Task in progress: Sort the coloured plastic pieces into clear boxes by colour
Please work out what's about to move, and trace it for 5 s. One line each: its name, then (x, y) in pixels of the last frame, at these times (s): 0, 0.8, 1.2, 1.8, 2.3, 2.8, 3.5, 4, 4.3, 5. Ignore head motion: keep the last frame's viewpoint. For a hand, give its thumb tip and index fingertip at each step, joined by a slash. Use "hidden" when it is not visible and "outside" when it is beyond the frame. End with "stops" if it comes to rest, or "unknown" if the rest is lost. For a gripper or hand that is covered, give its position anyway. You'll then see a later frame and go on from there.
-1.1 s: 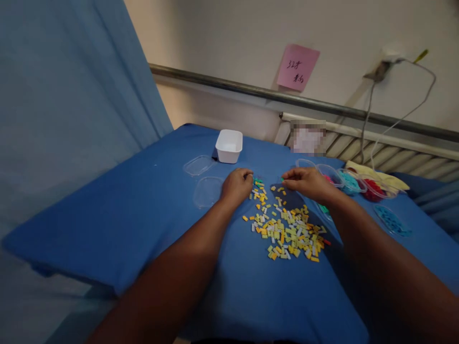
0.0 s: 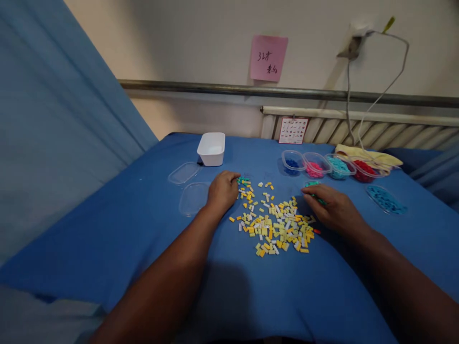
left hand: (234, 180)/(241, 176) (232, 183)/(241, 180) (233, 183)/(240, 179) (236, 183)/(240, 176) (236, 179)/(240, 179) (233, 183)/(236, 184) (239, 182)/(247, 182) (239, 180)/(245, 178) (264, 182)/(267, 180) (271, 169)/(275, 166)
right hand: (308, 197)/(300, 192) (257, 192)/(259, 195) (244, 185)/(243, 187) (270, 185)/(270, 180) (381, 187)/(380, 181) (340, 202)/(335, 198) (312, 214)/(304, 215) (310, 214)/(303, 215) (308, 218)/(301, 219) (342, 189)/(333, 195)

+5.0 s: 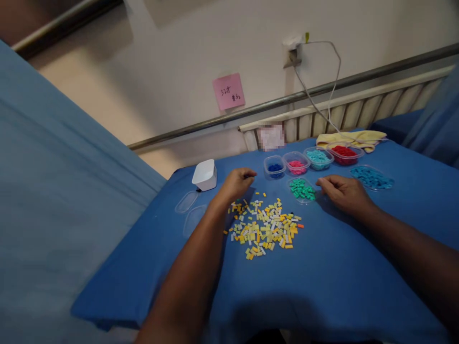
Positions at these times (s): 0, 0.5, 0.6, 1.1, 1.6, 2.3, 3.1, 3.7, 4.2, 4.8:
small bunch of green pieces: hidden hidden hidden hidden (306, 186) hidden hidden (296, 184) hidden hidden
left hand: (254, 180)/(258, 176) (237, 196)/(242, 194) (238, 197)/(244, 195) (255, 190)/(259, 188) (301, 182)/(309, 180) (257, 182)/(265, 180) (280, 187)/(285, 187) (289, 185)/(294, 186) (275, 183)/(279, 181) (242, 191)/(248, 192)
right hand: (319, 181)/(316, 189) (316, 183)/(319, 194) (317, 183)/(318, 193) (315, 182)/(319, 194) (316, 176)/(318, 189) (315, 179)/(318, 191) (317, 177)/(314, 181) (308, 191)/(299, 189) (309, 195)/(300, 193) (296, 195)/(307, 180)

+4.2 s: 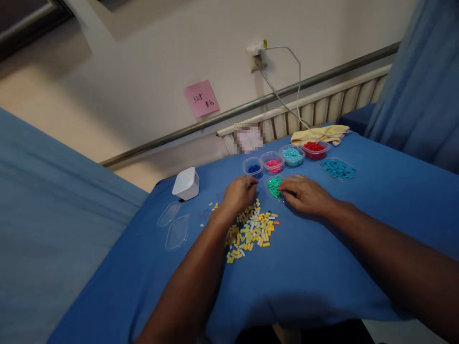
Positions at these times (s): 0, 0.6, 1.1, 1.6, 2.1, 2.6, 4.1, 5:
clear lid holding green pieces: (276, 187) (277, 187) (300, 180) (303, 176) (305, 176) (304, 184) stops
pile of yellow and white pieces: (250, 230) (246, 229) (244, 229) (247, 228) (245, 228) (244, 232) (245, 244) (242, 240)
left hand: (253, 187)/(257, 184) (221, 199)/(230, 199) (221, 201)/(230, 199) (229, 206)/(235, 199) (229, 207)/(236, 199) (220, 207)/(229, 199) (235, 236)/(236, 214) (234, 216)/(241, 211)
right hand: (284, 195)/(277, 193) (274, 196)/(284, 180) (297, 188)/(309, 180) (301, 183)/(313, 177) (302, 182)/(315, 166) (277, 202)/(274, 186) (241, 196)/(234, 202) (249, 196)/(247, 206)

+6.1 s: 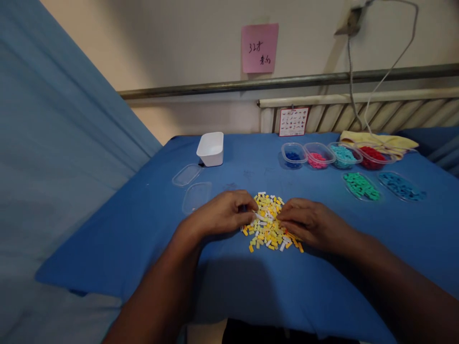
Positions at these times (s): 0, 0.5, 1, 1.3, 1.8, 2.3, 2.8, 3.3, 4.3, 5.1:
left hand: (254, 216)/(258, 216) (250, 208)/(256, 207) (245, 196)/(247, 200) (246, 201)/(251, 204) (242, 210)/(251, 208) (243, 212)/(247, 213) (253, 209)/(257, 207) (254, 219)/(258, 215) (255, 226)/(264, 228) (211, 184)/(205, 177)
right hand: (280, 226)/(276, 230) (285, 218)/(279, 219) (287, 207)/(282, 209) (285, 206)/(280, 208) (287, 208)/(281, 209) (286, 216)/(283, 217) (278, 231)/(272, 232) (280, 234)/(272, 230) (289, 230)/(285, 231) (293, 216)/(286, 215)

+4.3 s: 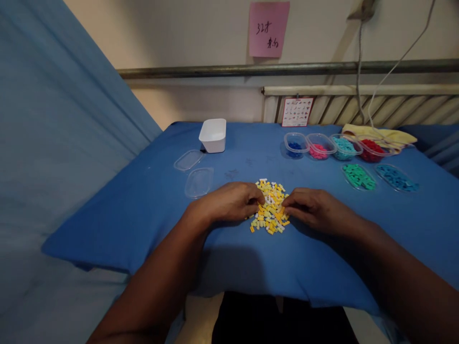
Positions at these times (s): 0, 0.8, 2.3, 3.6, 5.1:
empty clear plastic lid: (199, 183) (200, 182) (275, 178) hidden (327, 175)
left hand: (255, 208)/(263, 210) (212, 168)/(206, 162) (265, 162)/(259, 175) (247, 165)/(250, 165) (269, 200)/(270, 177)
right hand: (287, 213)/(283, 214) (292, 201)/(285, 199) (278, 201)/(277, 183) (293, 155)/(293, 147) (281, 223)/(271, 207)

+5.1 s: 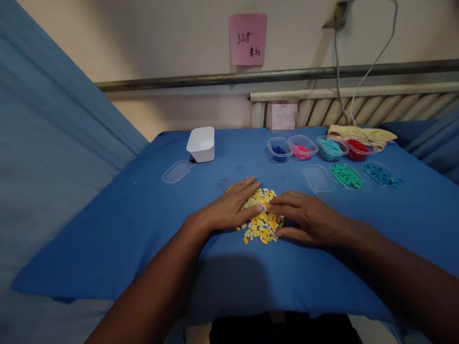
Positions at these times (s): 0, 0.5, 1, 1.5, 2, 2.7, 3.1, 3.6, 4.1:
pile of yellow and white pieces: (263, 216) (267, 210) (271, 209) (263, 206) (265, 208) (257, 207) stops
left hand: (262, 210)/(262, 184) (278, 229)/(272, 194) (278, 208)/(278, 192) (277, 234)/(274, 202) (270, 193)/(265, 177) (242, 164)/(256, 165) (234, 163)/(256, 164) (230, 159)/(244, 168) (237, 161)/(248, 170)
right hand: (276, 233)/(265, 216) (279, 215)/(272, 212) (286, 200)/(281, 200) (283, 213)/(277, 213) (284, 230)/(277, 225) (268, 210)/(262, 191) (274, 208)/(265, 203) (279, 220)/(272, 217) (271, 226)/(267, 220)

